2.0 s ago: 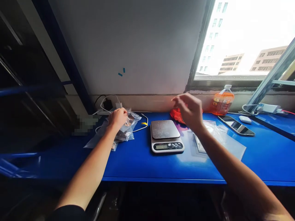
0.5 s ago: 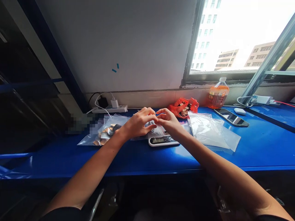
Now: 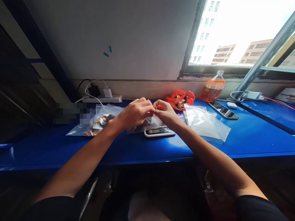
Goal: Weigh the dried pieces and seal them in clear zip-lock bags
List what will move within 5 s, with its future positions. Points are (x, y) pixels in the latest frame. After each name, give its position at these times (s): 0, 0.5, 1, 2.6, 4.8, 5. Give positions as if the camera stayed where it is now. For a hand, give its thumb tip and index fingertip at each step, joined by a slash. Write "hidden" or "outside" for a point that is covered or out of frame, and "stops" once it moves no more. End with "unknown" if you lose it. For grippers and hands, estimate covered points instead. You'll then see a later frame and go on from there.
clear zip-lock bag: (144, 123) (141, 126) (148, 125) (142, 95) (196, 94) (194, 92)
bunch of brown dried pieces: (133, 129) (124, 133) hidden (150, 101) (187, 102) (184, 102)
left hand: (153, 114)/(154, 116) (150, 113)/(150, 115) (158, 120)/(159, 104) (126, 97)/(133, 88) (158, 128)/(166, 112) (158, 129)/(168, 115)
right hand: (153, 112)/(155, 110) (148, 121)/(151, 119) (148, 131)/(146, 110) (157, 98)/(155, 99) (201, 92)/(207, 87) (196, 92)/(197, 91)

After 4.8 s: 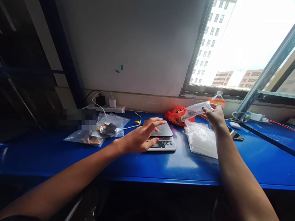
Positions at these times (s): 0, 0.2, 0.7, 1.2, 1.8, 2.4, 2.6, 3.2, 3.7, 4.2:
clear zip-lock bag: (197, 110) (195, 108) (191, 99) (190, 100) (166, 102) (160, 135) (159, 155) (156, 146) (156, 152) (165, 131)
bunch of brown dried pieces: (187, 115) (185, 115) (182, 119) (182, 119) hidden hidden hidden hidden hidden hidden
left hand: (157, 140)/(167, 124) (157, 142)/(168, 127) (158, 145)/(171, 132) (159, 146)/(172, 134) (154, 118)/(152, 111) (149, 115)/(150, 117) (157, 125)/(159, 127) (153, 122)/(149, 125) (154, 126)/(151, 129) (150, 124)/(147, 127)
right hand: (203, 108)/(208, 105) (197, 108)/(199, 108) (193, 103)/(191, 100) (195, 101)/(190, 99) (174, 102)/(169, 106) (187, 100)/(179, 101) (164, 117)/(163, 111) (154, 123)/(158, 126) (157, 123)/(159, 126) (173, 108)/(173, 112)

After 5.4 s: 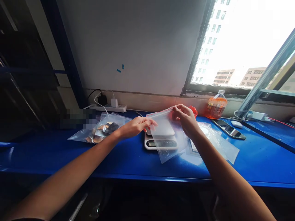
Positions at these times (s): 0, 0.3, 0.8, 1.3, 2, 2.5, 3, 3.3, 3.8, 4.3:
clear zip-lock bag: (166, 133) (164, 134) (157, 138) (170, 150) (168, 151) (169, 151) (169, 150) (165, 150) (155, 155) (156, 161)
left hand: (154, 121)/(158, 128) (150, 118)/(158, 125) (146, 114)/(153, 121) (157, 126)/(159, 131) (150, 130)/(151, 136) (151, 132)/(150, 138) (152, 130)/(150, 137) (153, 125)/(151, 133) (151, 122)/(149, 132) (150, 126)/(147, 137)
right hand: (173, 107)/(173, 111) (172, 107)/(173, 113) (175, 118)/(172, 110) (158, 127)/(151, 117) (157, 129)/(148, 119) (157, 130)/(147, 120) (156, 128)/(148, 124) (154, 125)/(154, 125) (157, 127)/(155, 123) (157, 129)/(157, 131)

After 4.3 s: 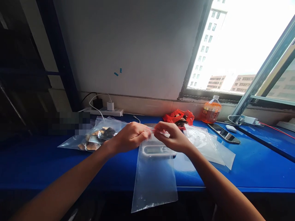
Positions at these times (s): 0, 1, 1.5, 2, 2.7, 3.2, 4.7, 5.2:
clear zip-lock bag: (155, 170) (148, 170) (152, 172) (157, 171) (160, 171) (156, 169) (147, 165) (143, 162)
left hand: (149, 133)/(145, 143) (148, 132)/(147, 143) (150, 136)/(145, 145) (152, 136)/(145, 145) (154, 136)/(149, 144) (153, 135)/(154, 134) (153, 135)/(154, 135) (151, 134)/(152, 132)
right hand: (155, 135)/(156, 138) (154, 136)/(157, 141) (155, 139)/(157, 141) (156, 138)/(155, 140) (157, 137)/(155, 135) (158, 135)/(157, 131) stops

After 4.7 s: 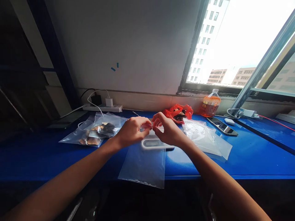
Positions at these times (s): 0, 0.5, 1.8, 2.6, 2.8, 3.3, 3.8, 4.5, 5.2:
clear zip-lock bag: (145, 157) (142, 154) (138, 148) (135, 156) (137, 153) (138, 159) (146, 150) (147, 145) (160, 149)
left hand: (151, 129)/(152, 128) (149, 127)/(150, 126) (147, 126)/(148, 126) (148, 128)/(149, 128) (149, 127)/(149, 128) (149, 128)/(149, 128) (146, 124)/(145, 126) (143, 121)/(143, 121) (145, 126)/(146, 127)
right hand: (157, 129)/(154, 124) (159, 129)/(155, 125) (158, 126)/(156, 123) (156, 128)/(153, 123) (158, 127)/(155, 122) (154, 128)/(152, 124) (161, 124)/(157, 120) (163, 122)/(157, 116) (159, 125)/(158, 125)

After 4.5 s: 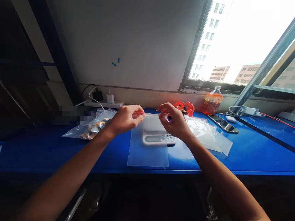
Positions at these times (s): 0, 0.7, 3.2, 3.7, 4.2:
clear zip-lock bag: (148, 140) (161, 144) (199, 130) stops
left hand: (144, 117)/(144, 117) (147, 122)/(147, 122) unknown
right hand: (164, 118)/(159, 112) (160, 121)/(159, 121) (200, 116)/(200, 116) (185, 106)/(185, 105) (168, 114)/(168, 114)

